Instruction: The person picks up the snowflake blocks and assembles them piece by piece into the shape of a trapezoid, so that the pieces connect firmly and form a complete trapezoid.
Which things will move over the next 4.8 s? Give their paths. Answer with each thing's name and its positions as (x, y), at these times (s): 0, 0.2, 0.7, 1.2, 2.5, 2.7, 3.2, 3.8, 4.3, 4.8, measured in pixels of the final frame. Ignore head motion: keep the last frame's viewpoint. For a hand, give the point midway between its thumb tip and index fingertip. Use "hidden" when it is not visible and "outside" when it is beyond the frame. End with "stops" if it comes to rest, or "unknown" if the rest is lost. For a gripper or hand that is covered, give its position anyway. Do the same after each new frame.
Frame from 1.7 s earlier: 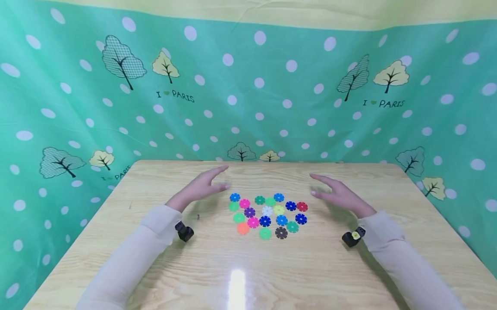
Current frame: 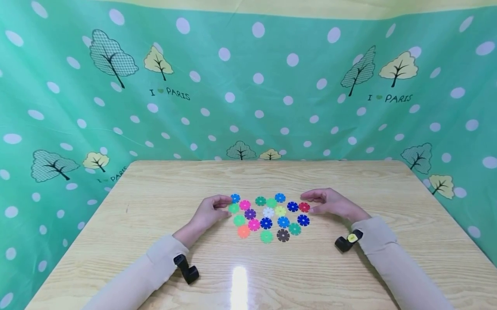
red snowflake block: (304, 208) (304, 208) (304, 208) (304, 208) (308, 206) (308, 207) (308, 203) (305, 199) (297, 194) (289, 188)
light green snowflake block: (234, 208) (234, 208) (234, 208) (234, 208) (234, 210) (234, 210) (232, 213) (231, 209) (233, 204) (244, 191)
left hand: (226, 208) (226, 209) (227, 209) (227, 208) (227, 210) (227, 211) (227, 214) (228, 211) (227, 205) (239, 193)
right hand: (302, 206) (302, 207) (302, 206) (301, 206) (303, 207) (304, 206) (305, 205) (302, 201) (297, 194) (289, 189)

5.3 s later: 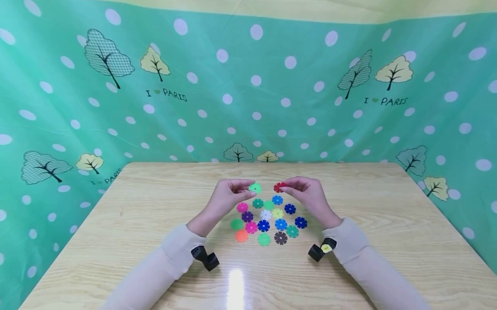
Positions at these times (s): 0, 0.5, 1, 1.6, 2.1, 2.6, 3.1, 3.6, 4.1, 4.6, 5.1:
light green snowflake block: (255, 188) (262, 190) (263, 190) (265, 190) (265, 196) stops
left hand: (251, 190) (258, 191) (259, 191) (262, 191) (263, 196) (263, 198) (255, 198) (232, 195) (228, 199) stops
right hand: (279, 188) (275, 189) (275, 190) (274, 192) stops

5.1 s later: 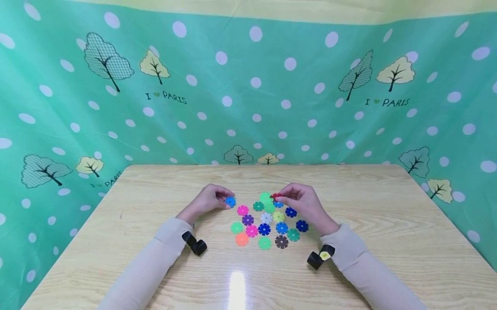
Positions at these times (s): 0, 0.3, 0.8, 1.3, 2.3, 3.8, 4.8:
red snowflake block: (275, 196) (276, 195) (277, 194) (278, 193) (277, 192) (281, 192) (291, 196)
light green snowflake block: (266, 198) (267, 197) (267, 196) (268, 194) (268, 193) (270, 192) (280, 196)
light blue snowflake block: (231, 201) (230, 203) (230, 202) (246, 195) (256, 192) (262, 192) (270, 198)
left hand: (227, 203) (225, 203) (225, 202) (239, 196) (250, 193) (257, 193) (262, 198)

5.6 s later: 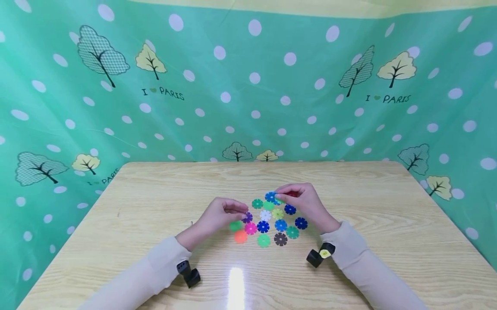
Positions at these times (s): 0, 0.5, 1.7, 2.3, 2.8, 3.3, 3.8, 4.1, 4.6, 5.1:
light green snowflake block: (235, 226) (235, 226) (236, 225) (235, 226) (237, 213) (253, 201) (258, 199) (260, 199) stops
left hand: (242, 214) (232, 224) (231, 227) (232, 229) (235, 216) (249, 204) (255, 200) (257, 200) stops

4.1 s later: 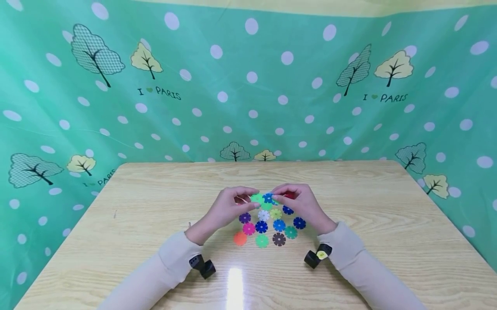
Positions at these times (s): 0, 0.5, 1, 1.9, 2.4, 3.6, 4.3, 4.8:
pink snowflake block: (240, 208) (240, 208) (240, 208) (240, 208) (240, 208) (236, 204) (248, 197) (250, 195)
left hand: (255, 200) (257, 199) (258, 200) (234, 203) (234, 209) (234, 209) (244, 200) (246, 196)

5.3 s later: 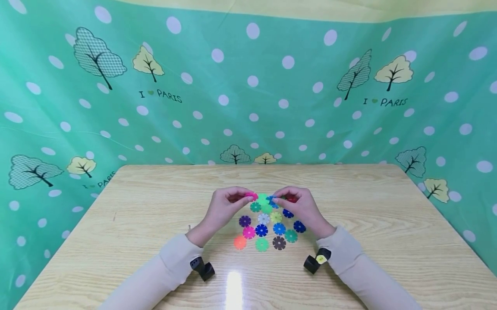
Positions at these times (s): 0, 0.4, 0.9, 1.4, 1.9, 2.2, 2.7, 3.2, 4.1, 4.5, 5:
red snowflake block: (292, 199) (292, 201) (293, 208) (293, 214) (293, 221) (293, 221) (295, 228) (297, 228) (297, 231) stops
light blue snowflake block: (273, 201) (274, 202) (274, 205) (275, 205) (276, 206) (277, 205) (278, 220) (281, 218) stops
light green snowflake block: (262, 200) (264, 202) (266, 207) (266, 207) (267, 207) (267, 207) (271, 213) (273, 212) (277, 208) stops
pink snowflake block: (252, 196) (254, 198) (256, 199) (258, 199) (260, 200) (260, 201) (264, 204) (267, 204) (269, 200) stops
left hand: (249, 198) (252, 200) (254, 202) (257, 202) (258, 202) (259, 203) (262, 207) (254, 207) (240, 222) stops
right hand: (269, 200) (268, 201) (264, 206) (265, 208) (266, 208) (266, 208) (263, 211) (266, 207) (268, 203) stops

